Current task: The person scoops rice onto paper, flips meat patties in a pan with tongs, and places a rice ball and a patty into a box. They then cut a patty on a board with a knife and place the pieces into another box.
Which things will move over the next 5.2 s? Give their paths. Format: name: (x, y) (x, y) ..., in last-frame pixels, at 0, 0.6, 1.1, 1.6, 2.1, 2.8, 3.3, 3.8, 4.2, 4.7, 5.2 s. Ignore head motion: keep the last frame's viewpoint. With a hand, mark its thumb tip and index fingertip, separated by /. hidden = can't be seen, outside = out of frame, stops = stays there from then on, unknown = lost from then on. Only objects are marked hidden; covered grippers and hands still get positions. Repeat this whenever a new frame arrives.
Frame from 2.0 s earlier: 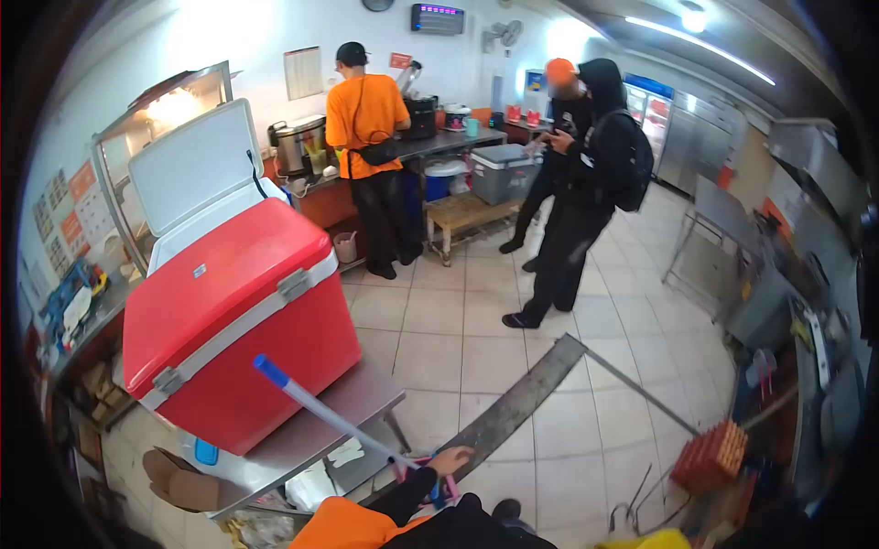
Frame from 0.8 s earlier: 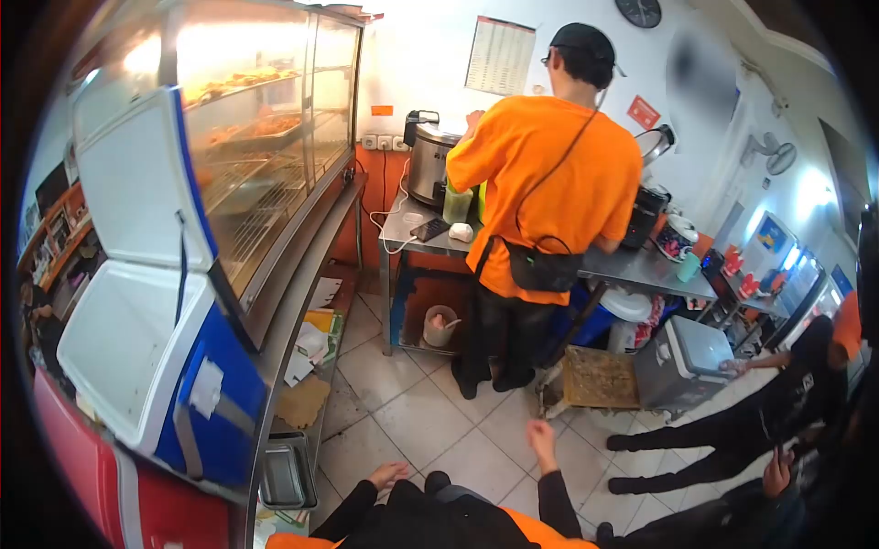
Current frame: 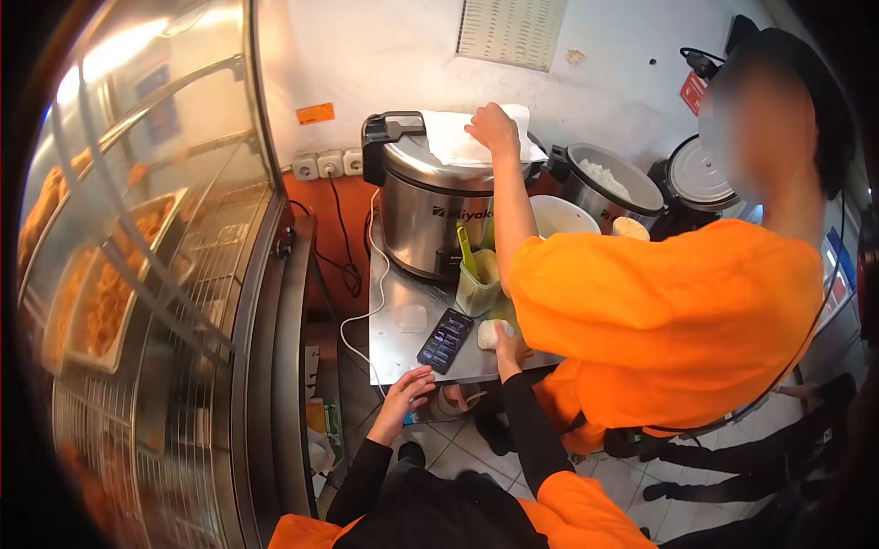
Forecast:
paper-wrapped rice ball: (493, 334) (440, 374) (401, 323) (407, 308) (407, 308) (407, 308) (407, 308) (407, 308) (407, 308) (430, 314) (426, 318)
left hand: (421, 382)/(429, 372) (433, 361)/(438, 357) (424, 316)/(414, 301) (440, 148)/(445, 139) (444, 152)/(450, 142) (422, 287)/(424, 283) (553, 278)/(552, 256) (479, 329)/(477, 325) (467, 336)/(463, 332) (429, 351)/(420, 316) (417, 356)/(410, 313)
right hand: (492, 328)/(523, 337) (442, 389)/(473, 360) (440, 363)/(447, 339) (466, 407)/(474, 393) (462, 336)/(464, 326) (523, 350)/(526, 341) (648, 328)/(641, 315) (593, 366)/(586, 366) (579, 370)/(578, 369) (567, 368)/(567, 365) (559, 371)/(561, 368)

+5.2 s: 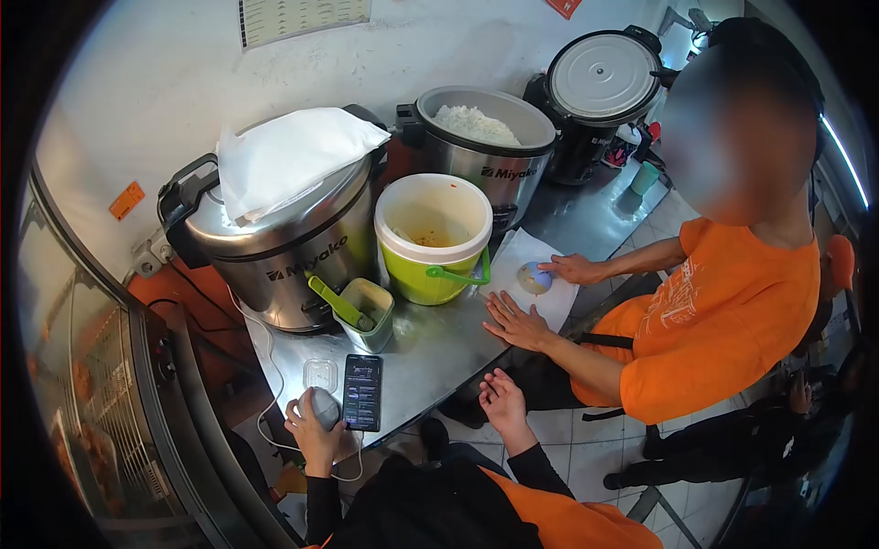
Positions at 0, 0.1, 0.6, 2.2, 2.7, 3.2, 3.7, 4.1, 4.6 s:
right hand: (496, 379)/(497, 371) (496, 379)/(497, 369) (480, 439)/(479, 430) unknown

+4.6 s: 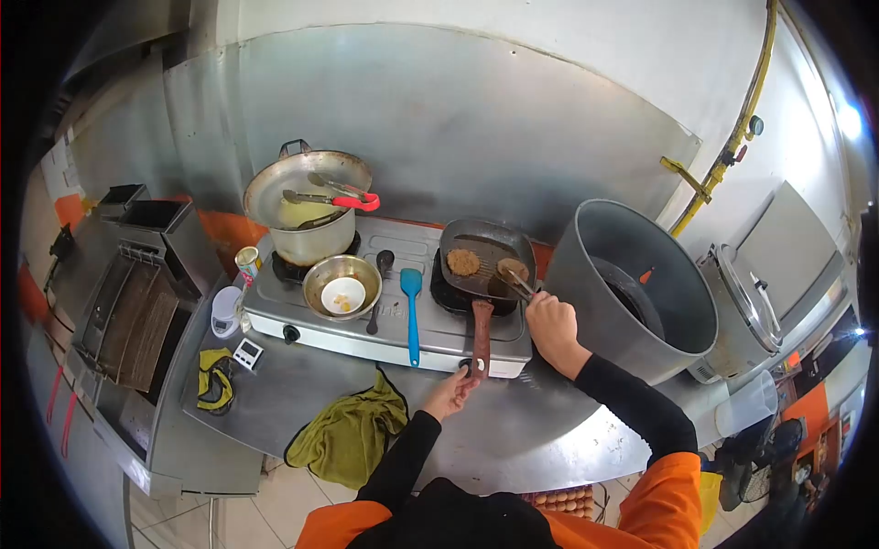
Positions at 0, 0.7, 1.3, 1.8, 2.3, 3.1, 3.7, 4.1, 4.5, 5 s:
metal tongs with red handle: (521, 287) (531, 289) (507, 262) (496, 257) (518, 280) (537, 289) (526, 279) (523, 298) (503, 271) (488, 267)
round brown meat patty: (463, 261) (463, 261) (469, 237) (460, 252) (461, 260) stops
round brown meat patty: (512, 270) (495, 269) (495, 269) (495, 269) (500, 268) (496, 273) (496, 273) (491, 278) stops
left hand: (466, 366)/(473, 379) (460, 375)/(469, 382) (415, 450)/(431, 449) (376, 452)/(394, 444) (372, 464)/(389, 455) (480, 352)/(483, 365) (473, 360)/(476, 369) (470, 360)/(477, 372) stops
right hand: (543, 309)/(546, 307) (549, 314)/(561, 306) (533, 293)/(542, 289) (520, 279)/(533, 275) (553, 297)/(560, 295) (556, 312)/(578, 309) (553, 314)/(560, 320) (550, 315)/(561, 310) (523, 288)/(537, 287) (508, 285)/(518, 281)

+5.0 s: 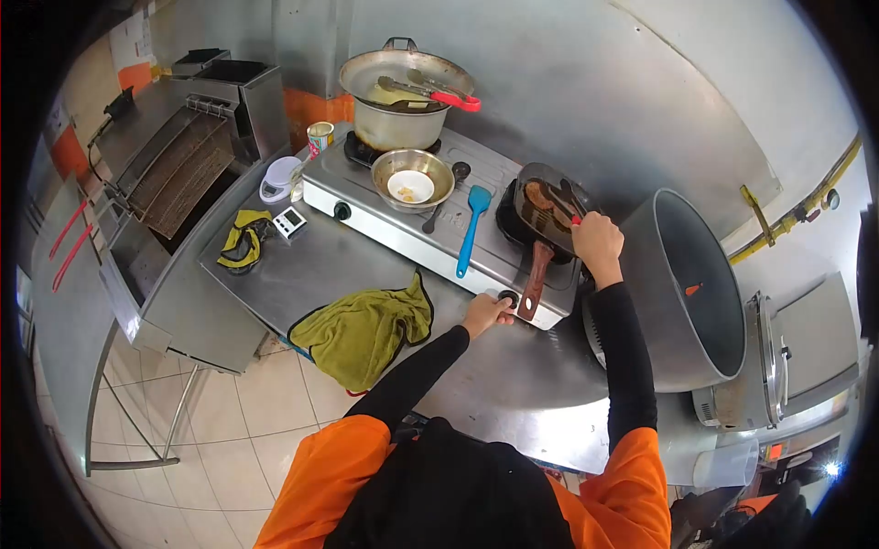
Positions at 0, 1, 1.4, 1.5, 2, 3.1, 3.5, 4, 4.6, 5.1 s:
metal tongs with red handle: (564, 206) (577, 214) (604, 224) (601, 222) (605, 235) (587, 239) (592, 236) (603, 238) (599, 289) (602, 291)
left hand: (510, 297)/(509, 312) (537, 275)/(551, 288) (533, 262)/(542, 272) (535, 263)/(543, 273) (541, 267)/(548, 279) (493, 328)/(503, 337) (365, 445)/(357, 435) (508, 333)/(501, 337) (541, 289)/(539, 297) (537, 292)/(539, 302)
right hand: (579, 229)/(588, 230) (587, 245)/(608, 251) (610, 262)/(629, 259) (609, 264)/(628, 258) (610, 272)/(628, 268) (616, 271)/(618, 273) (608, 276)/(622, 273) (600, 284)/(601, 291) (592, 340)/(578, 339) (590, 346)/(578, 339)

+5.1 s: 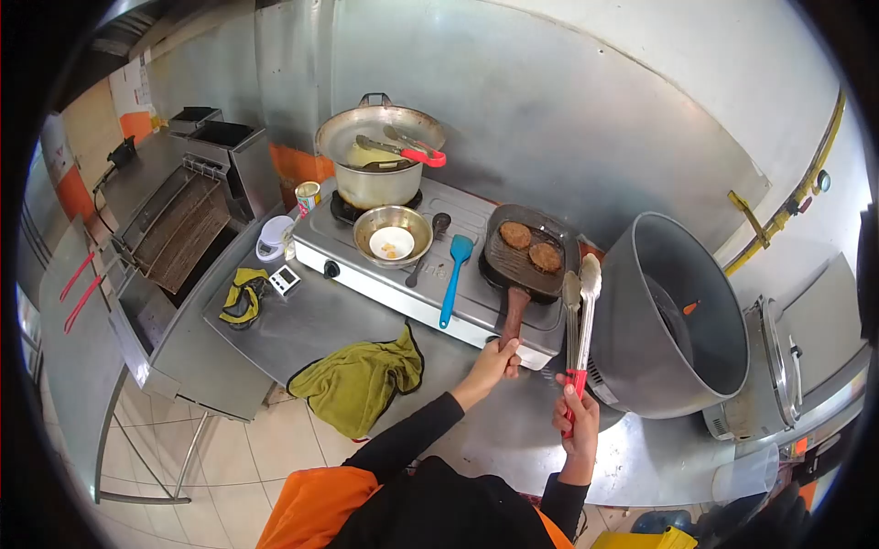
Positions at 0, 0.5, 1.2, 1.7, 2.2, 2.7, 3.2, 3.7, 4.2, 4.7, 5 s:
left hand: (517, 336)/(521, 345) (516, 333)/(517, 339) (516, 334)/(517, 338) (515, 336)/(519, 340) (514, 337)/(518, 342) (514, 338)/(518, 341) (515, 337)/(519, 339) (523, 337)/(523, 336) (534, 320)/(535, 318) (520, 336)/(522, 337) (478, 353)/(493, 370)
right hand: (571, 385)/(560, 379) (561, 391)/(560, 380) (556, 395)/(559, 381) stops

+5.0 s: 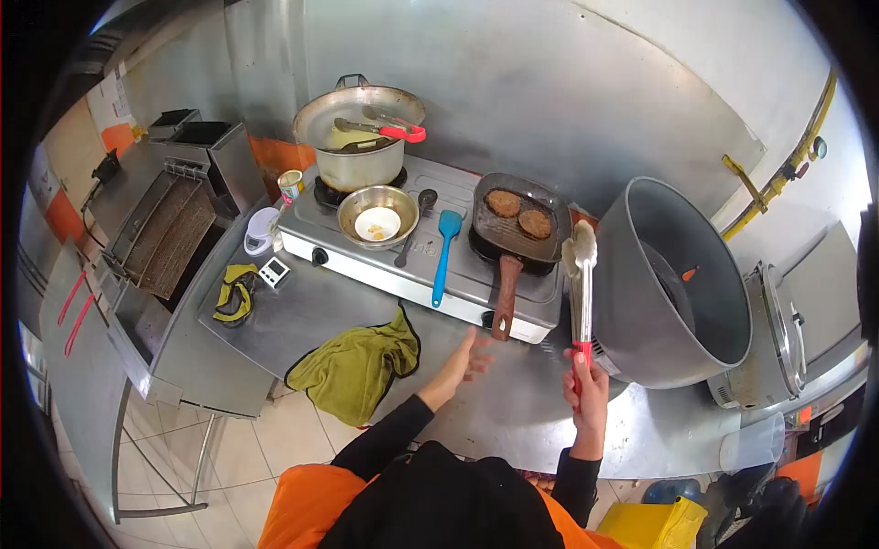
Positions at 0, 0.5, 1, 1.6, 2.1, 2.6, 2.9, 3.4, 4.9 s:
metal tongs with red handle: (581, 292) (559, 259) (563, 260) (552, 248) (529, 220) (546, 246) (558, 225) (551, 251) (565, 266)
round brown meat patty: (503, 203) (503, 203) (503, 203) (503, 203) (503, 194) (504, 196) (524, 183) (498, 206) (498, 206)
left hand: (473, 331)/(489, 347) (423, 411)/(414, 438) (421, 414)/(409, 435) (420, 414)/(410, 433) stops
right hand: (577, 357)/(568, 353) (588, 297)/(598, 289) (571, 298)/(582, 302) (582, 290)/(593, 285) (554, 249)/(564, 247) (571, 273)/(568, 291) (577, 265)/(590, 260) (580, 285)/(593, 275) (576, 312)/(590, 315)

